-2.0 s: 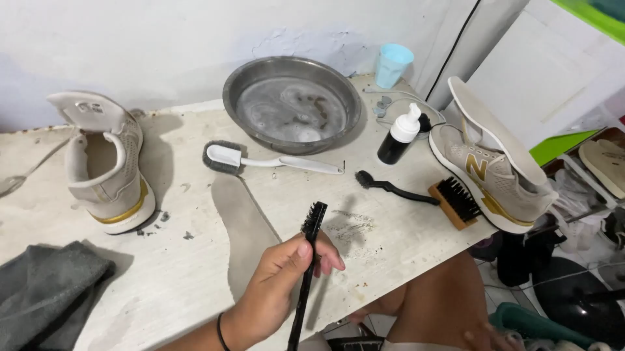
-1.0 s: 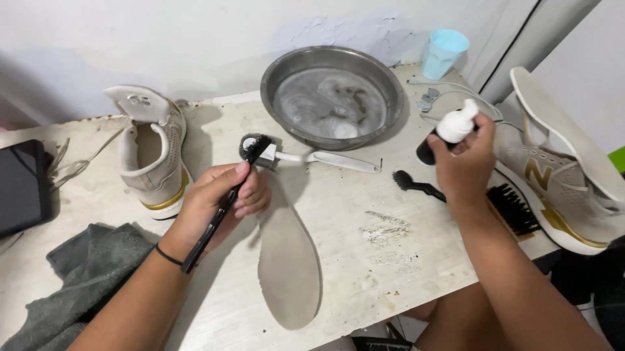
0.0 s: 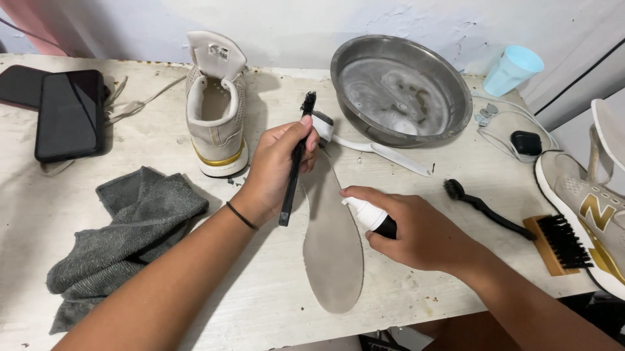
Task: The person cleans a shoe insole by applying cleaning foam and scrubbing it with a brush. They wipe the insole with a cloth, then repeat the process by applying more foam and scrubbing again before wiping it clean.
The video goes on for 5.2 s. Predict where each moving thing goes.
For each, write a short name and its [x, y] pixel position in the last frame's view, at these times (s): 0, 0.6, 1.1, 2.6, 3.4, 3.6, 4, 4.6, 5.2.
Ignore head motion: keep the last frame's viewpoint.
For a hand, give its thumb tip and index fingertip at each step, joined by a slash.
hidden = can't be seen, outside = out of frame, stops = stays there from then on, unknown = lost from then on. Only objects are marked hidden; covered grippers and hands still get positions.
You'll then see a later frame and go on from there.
small black detailing brush: [297, 160] [303, 164] [305, 167] [388, 176] [377, 198] [379, 199] [377, 192] [383, 198] [379, 211]
black foam bottle with white pump: [374, 217] [377, 219] [378, 231] [496, 168] stops
beige shoe insole: [330, 234] [330, 234] [330, 234] [337, 227] [334, 216] [335, 216] [334, 219] [332, 240] [322, 257]
left hand: [310, 116]/[312, 150] [316, 121]/[319, 153] [320, 124]/[321, 158] [338, 185]/[358, 165] [317, 186]/[323, 168] [317, 186]/[323, 167] [315, 188]/[323, 170] [324, 211]/[339, 201] [340, 220]/[343, 218]
right hand: [376, 235]/[347, 193] [383, 240]/[356, 207] [385, 254]/[359, 220] [395, 178]/[387, 172] [381, 204]/[380, 205] [382, 204]/[381, 208] [380, 197]/[381, 199] [389, 201]/[389, 197] [368, 225]/[382, 216]

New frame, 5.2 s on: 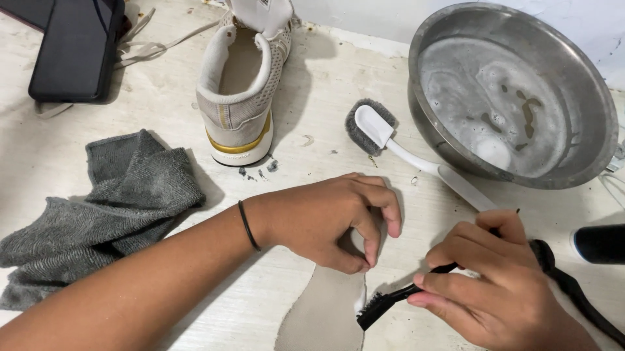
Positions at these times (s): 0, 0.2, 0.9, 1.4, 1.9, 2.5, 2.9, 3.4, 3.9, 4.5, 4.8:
small black detailing brush: [425, 281] [416, 277] [407, 294] [405, 290] [402, 293] [409, 289] [413, 267] [411, 285] [418, 265] [419, 262] [414, 293]
left hand: [365, 268]/[371, 268] [363, 266]/[367, 265] [362, 259]/[370, 263] [362, 258]/[369, 262] [362, 256]/[369, 262] [364, 239]/[380, 254] [359, 242]/[382, 256] [358, 243]/[385, 257] [359, 242]/[385, 255] [361, 243]/[391, 254] [356, 242]/[390, 251]
right hand: [403, 294]/[427, 289] [390, 297]/[419, 295] [387, 303]/[423, 308] [384, 309]/[412, 307] [385, 302]/[405, 294] [389, 299]/[411, 293] [391, 297]/[408, 290] [397, 288]/[411, 280] [394, 299]/[411, 290] [395, 285]/[423, 291] [395, 299]/[419, 298]

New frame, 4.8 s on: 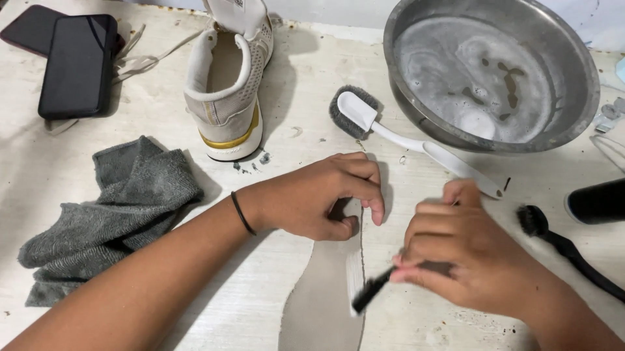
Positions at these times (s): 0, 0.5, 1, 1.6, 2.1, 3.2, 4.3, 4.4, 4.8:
small black detailing brush: [405, 264] [409, 238] [404, 249] [404, 242] [408, 228] [408, 219] [404, 227] [399, 234] [402, 218]
beige shoe insole: [328, 276] [328, 277] [327, 273] [328, 269] [325, 271] [324, 263] stops
left hand: [348, 222]/[379, 226] [348, 220]/[380, 224] [347, 219]/[380, 223] [347, 216]/[376, 216] [346, 216]/[374, 213] stops
right hand: [387, 272]/[410, 269] [389, 252]/[413, 253] [388, 258]/[406, 255] [386, 244]/[413, 249] [389, 241]/[409, 249] [390, 235]/[409, 239] [379, 240]/[402, 244] [376, 252]/[398, 252] [374, 242]/[402, 242]

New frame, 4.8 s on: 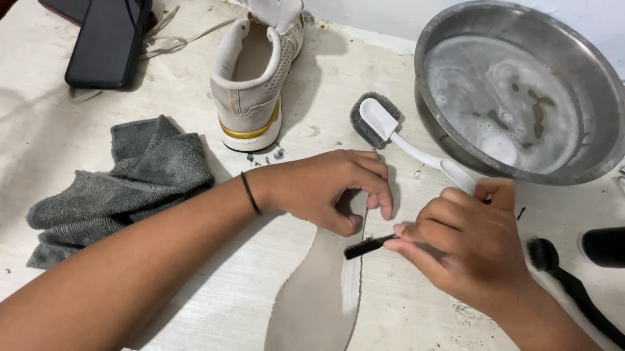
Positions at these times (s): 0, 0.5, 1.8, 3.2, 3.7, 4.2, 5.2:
small black detailing brush: [410, 233] [408, 252] [405, 260] [408, 265] [408, 243] [406, 251] [415, 246]
right hand: [379, 254]/[408, 257] [378, 266]/[401, 263] [381, 265]/[403, 263] [384, 256]/[410, 265] [379, 252]/[405, 259] [380, 267]/[401, 266] [386, 255]/[406, 259]

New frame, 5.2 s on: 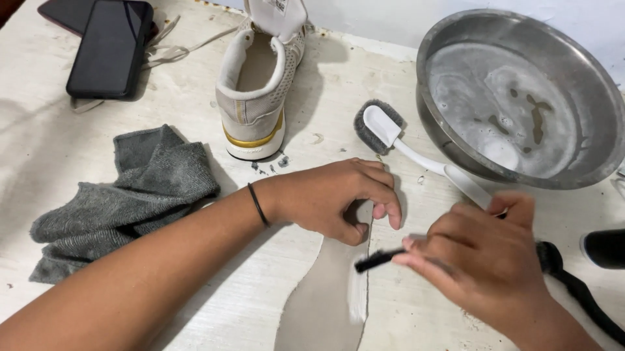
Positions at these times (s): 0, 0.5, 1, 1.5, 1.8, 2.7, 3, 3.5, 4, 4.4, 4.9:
small black detailing brush: [420, 249] [417, 252] [405, 278] [404, 281] [421, 245] [421, 250] [409, 274] [421, 244] [413, 252] [444, 246] [494, 258]
left hand: [359, 229]/[395, 229] [357, 227]/[395, 229] [355, 226]/[395, 229] [355, 226]/[394, 228] [357, 224]/[396, 227] [358, 227]/[398, 229] [357, 226]/[397, 230] [357, 225]/[395, 229] [355, 227]/[395, 228] [360, 227]/[397, 228] [379, 213]/[390, 207]
right hand: [390, 259]/[411, 263] [382, 268]/[412, 270] [382, 282]/[401, 279] [383, 284]/[401, 276] [389, 274]/[408, 268] [388, 271]/[413, 272] [389, 275]/[408, 266] [388, 262]/[412, 262] [380, 271]/[409, 269] [419, 258]/[431, 255] [503, 264]/[498, 258]

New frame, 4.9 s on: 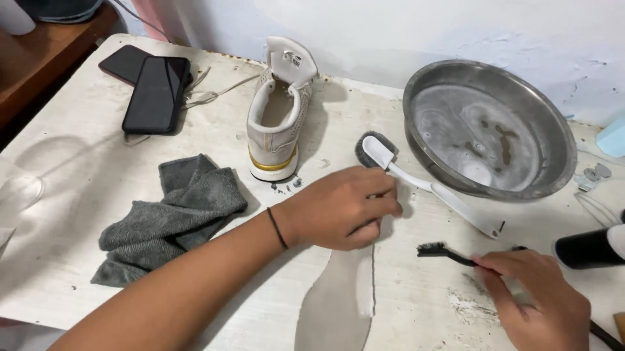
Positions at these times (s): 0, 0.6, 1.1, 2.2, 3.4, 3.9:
small black detailing brush: [477, 263] [481, 280] hidden hidden [524, 337] [524, 337]
dark gray cloth: [171, 218] [195, 219] [326, 288] outside outside [448, 318]
beige shoe insole: [342, 281] [342, 281] [342, 281] [342, 281] [342, 281] [354, 285]
left hand: [379, 223]/[388, 219] [205, 235]/[207, 221] [283, 294]/[285, 296] [552, 336]/outside outside outside/[351, 278]
right hand: [484, 268]/[479, 263] [479, 287]/[475, 283] [355, 345]/[351, 320] outside outside outside

